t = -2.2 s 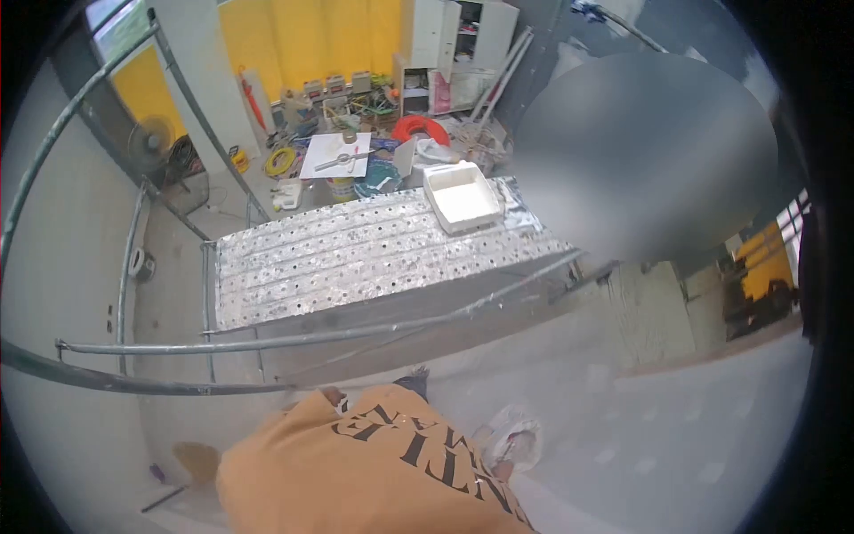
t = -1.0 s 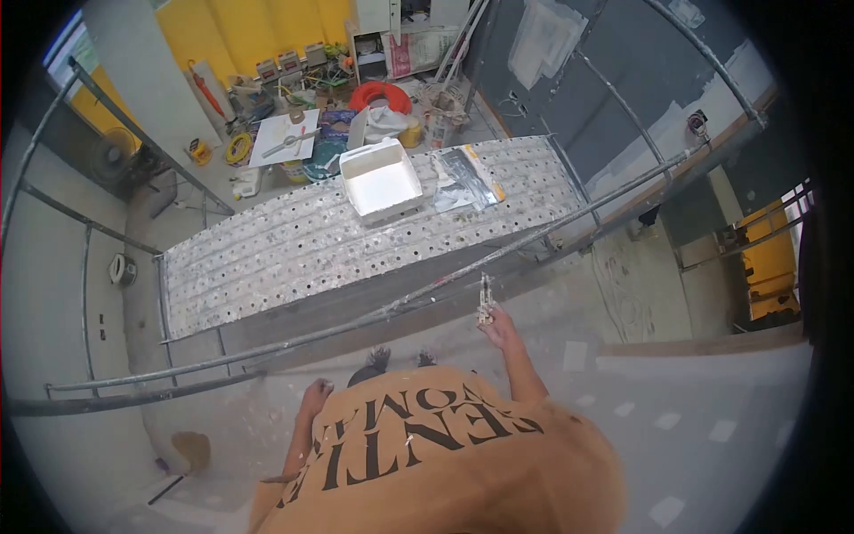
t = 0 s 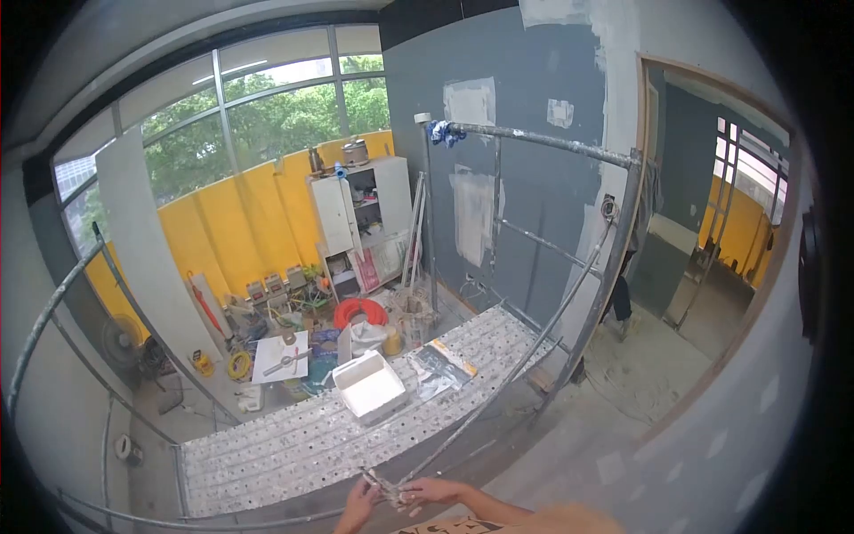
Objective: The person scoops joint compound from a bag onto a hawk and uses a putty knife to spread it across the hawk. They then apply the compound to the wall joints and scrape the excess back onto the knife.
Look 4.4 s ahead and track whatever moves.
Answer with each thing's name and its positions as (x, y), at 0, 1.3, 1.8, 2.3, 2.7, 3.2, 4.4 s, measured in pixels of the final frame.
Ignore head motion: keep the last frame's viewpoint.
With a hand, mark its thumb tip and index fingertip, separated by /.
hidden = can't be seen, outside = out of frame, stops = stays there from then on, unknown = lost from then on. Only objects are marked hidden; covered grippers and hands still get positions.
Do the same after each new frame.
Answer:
small yellow-handled snips: (384, 487) (255, 480) stops
left hand: (376, 484)/(376, 479) (261, 486)/(248, 476) (255, 480)/(247, 472) (270, 488)/(253, 479) (305, 515)/(304, 511) outside outside
right hand: (404, 493)/(394, 494) (500, 511)/(503, 514) outside (500, 531)/outside (497, 527)/(501, 532) (495, 524)/(498, 528) outside

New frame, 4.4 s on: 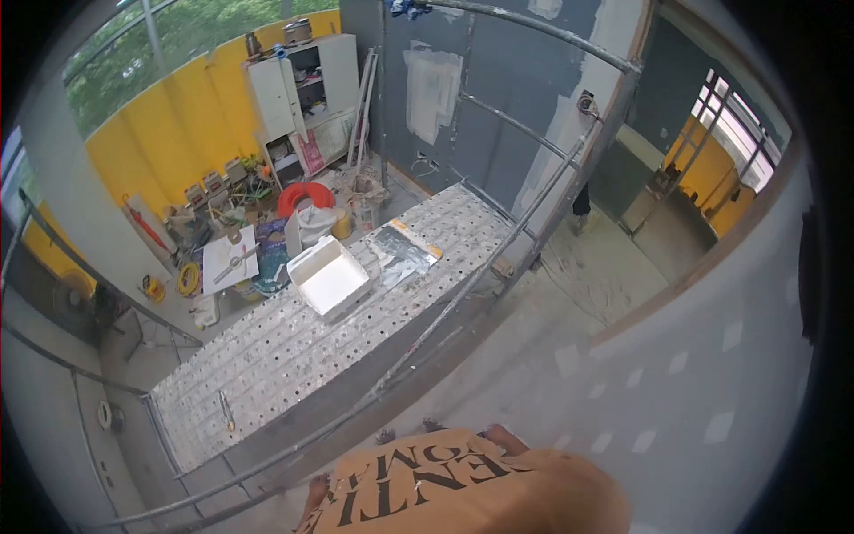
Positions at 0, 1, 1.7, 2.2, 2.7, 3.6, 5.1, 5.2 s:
wide taping blade with orange grip: (407, 244) (407, 244) (407, 244) (407, 244) (407, 244) (390, 201) outside outside
white plastic compound tub: (330, 279) (330, 279) (330, 279) (330, 279) (330, 279) (330, 279) (304, 296) (289, 312)
left hand: (326, 469)/(329, 471) (351, 494)/(353, 496) outside outside (342, 531)/(346, 529) (348, 422)/(346, 413) outside outside
right hand: (478, 431)/(480, 434) (480, 411)/(483, 414) (453, 403)/(453, 404) (375, 456)/(372, 452) (406, 240)/(407, 230) (394, 195)/(396, 197) (341, 279)/(340, 281) (328, 292)/(327, 295)

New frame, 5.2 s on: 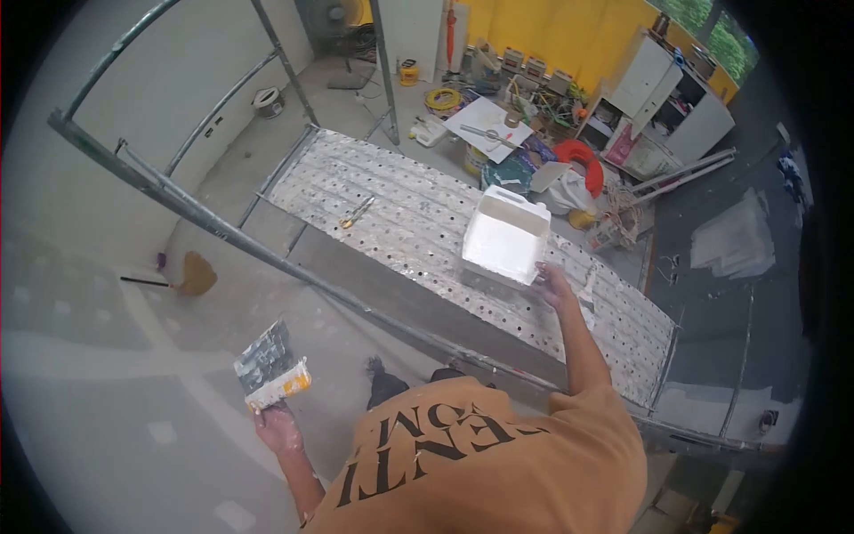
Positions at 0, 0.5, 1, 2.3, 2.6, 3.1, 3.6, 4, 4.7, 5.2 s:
wide taping blade with orange grip: (272, 366) (256, 403) (250, 386) (270, 358) (271, 362) (270, 357) (271, 359) (282, 358) (281, 360) (338, 407)
white-handled putty knife: (587, 290) (587, 290) (587, 290) (486, 238) (304, 348) (272, 343) (264, 342) (333, 308) (387, 352) (366, 425)
white plastic compound tub: (506, 239) (344, 178) (483, 326) stops
left hand: (253, 404)/(255, 388) (247, 431)/(252, 414) (242, 412)/(249, 398) (254, 369)/(259, 359) (251, 372)/(252, 368) (258, 365)/(257, 367) (259, 361)/(260, 364) (272, 360)/(268, 361) (276, 359)/(271, 354) (320, 388)/(321, 375)
right hand: (537, 261)/(533, 259) (364, 194)/(366, 192) (344, 203)/(348, 200) (515, 243)/(507, 219) (350, 355)/(335, 341) (299, 341)/(286, 335) (283, 340)/(275, 336) (346, 309)/(345, 303) (387, 358)/(387, 357) (354, 404)/(356, 399)

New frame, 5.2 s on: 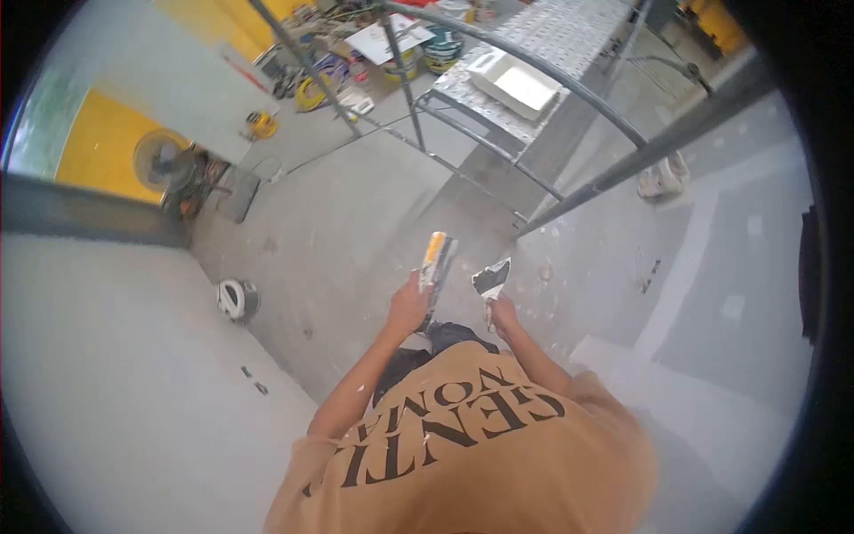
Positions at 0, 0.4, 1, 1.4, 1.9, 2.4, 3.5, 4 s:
wide taping blade with orange grip: (435, 274) (488, 320) (466, 364) (464, 401) (481, 342) (477, 326) (431, 301) (404, 258)
white-handled putty knife: (491, 284) (485, 362) (453, 384) (465, 377) (452, 354) (447, 359) (454, 345) (489, 324)
left hand: (394, 263)/(384, 254) (464, 330)/(467, 313) (491, 408)/(503, 391) (388, 356)/(403, 347) (472, 354)/(494, 345) (399, 266)/(417, 256) (434, 291)/(440, 310) (404, 245)/(415, 264)
right hand: (459, 278)/(457, 274) (461, 374)/(465, 368) (485, 425)/(486, 421) (402, 360)/(405, 352) (458, 379)/(460, 374) (385, 317)/(389, 313) (420, 368)/(436, 357) (469, 342)/(485, 334)

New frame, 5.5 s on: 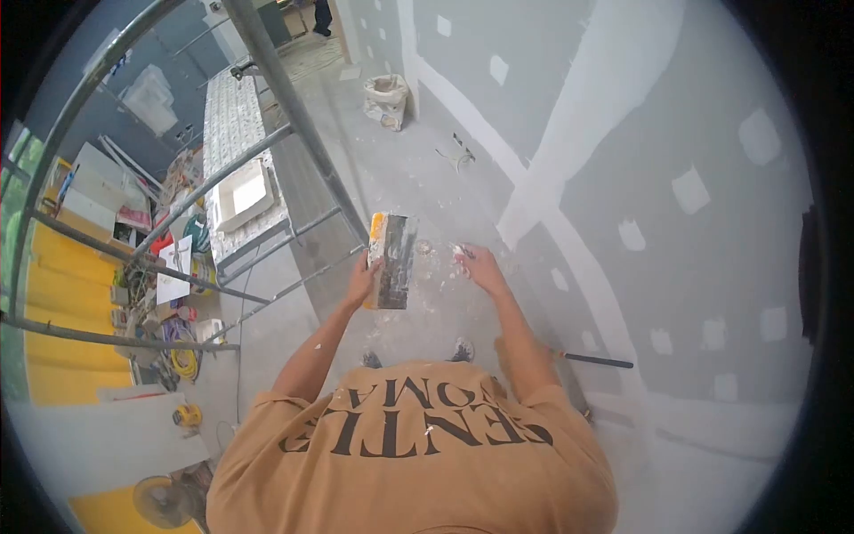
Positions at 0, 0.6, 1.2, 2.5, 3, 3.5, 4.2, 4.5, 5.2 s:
wide taping blade with orange grip: (390, 260) (378, 238) (372, 233) (345, 231) (329, 272) (268, 358) (231, 397) (236, 432) (166, 410)
white-handled putty knife: (460, 256) (423, 229) (405, 237) (433, 190) (415, 248) (344, 197) (287, 322) (254, 335) (178, 331)
left hand: (380, 255)/(374, 246) (363, 237)/(356, 228) (355, 225)/(368, 223) (330, 230)/(326, 222) (313, 272)/(312, 265) (257, 363)/(256, 358) (221, 401)/(224, 397) (228, 437)/(231, 435) (163, 415)/(164, 413)
right hand: (456, 255)/(456, 251) (439, 249)/(438, 233) (432, 258)/(422, 245) (440, 225)/(438, 202) (423, 264)/(421, 252) (338, 203)/(340, 190) (303, 334)/(296, 321) (266, 341)/(260, 331) (183, 338)/(185, 339)

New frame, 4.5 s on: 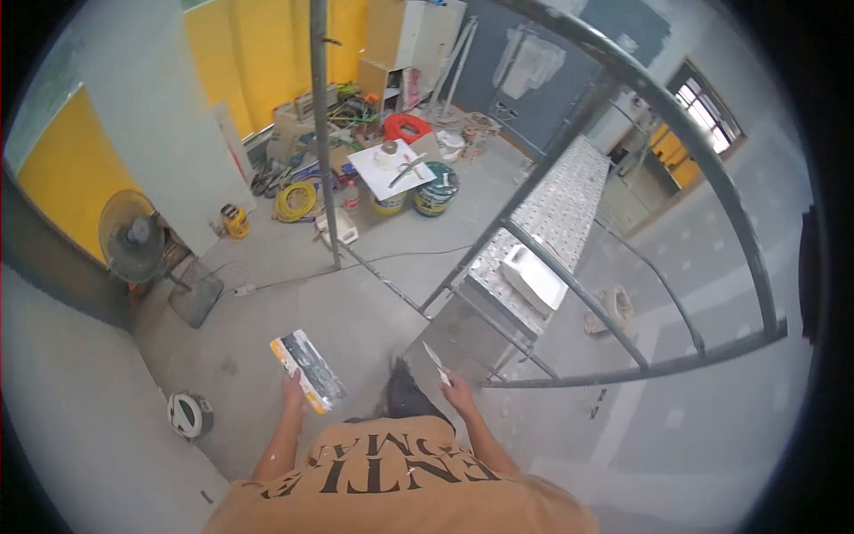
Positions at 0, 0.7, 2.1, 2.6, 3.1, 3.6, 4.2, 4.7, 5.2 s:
wide taping blade with orange grip: (308, 371) (280, 267) (382, 175) (445, 146) (522, 196) (532, 182) (526, 165) (526, 165) hidden
white-handled putty knife: (436, 362) (384, 251) (452, 200) (496, 173) (545, 221) (535, 186) hidden hidden hidden
long metal strip: (407, 170) (407, 170) (407, 170) (407, 170) (407, 170) (407, 170) (407, 170) (406, 170) (389, 156)
left hand: (298, 365)/(297, 362) (272, 267)/(272, 261) (372, 174)/(371, 171) (441, 141)/(438, 140) (518, 184)/(519, 184) (497, 178)/(500, 177) (386, 188)/(378, 189) (397, 177)/(393, 173) (389, 164)/(383, 168)
right hand: (440, 381)/(442, 366) (382, 264)/(381, 267) (441, 199)/(438, 202) (488, 176)/(490, 183) (529, 215)/(542, 229) (528, 184)/(536, 187) (458, 162)/(458, 162) (414, 178)/(415, 175) (409, 167)/(410, 165)

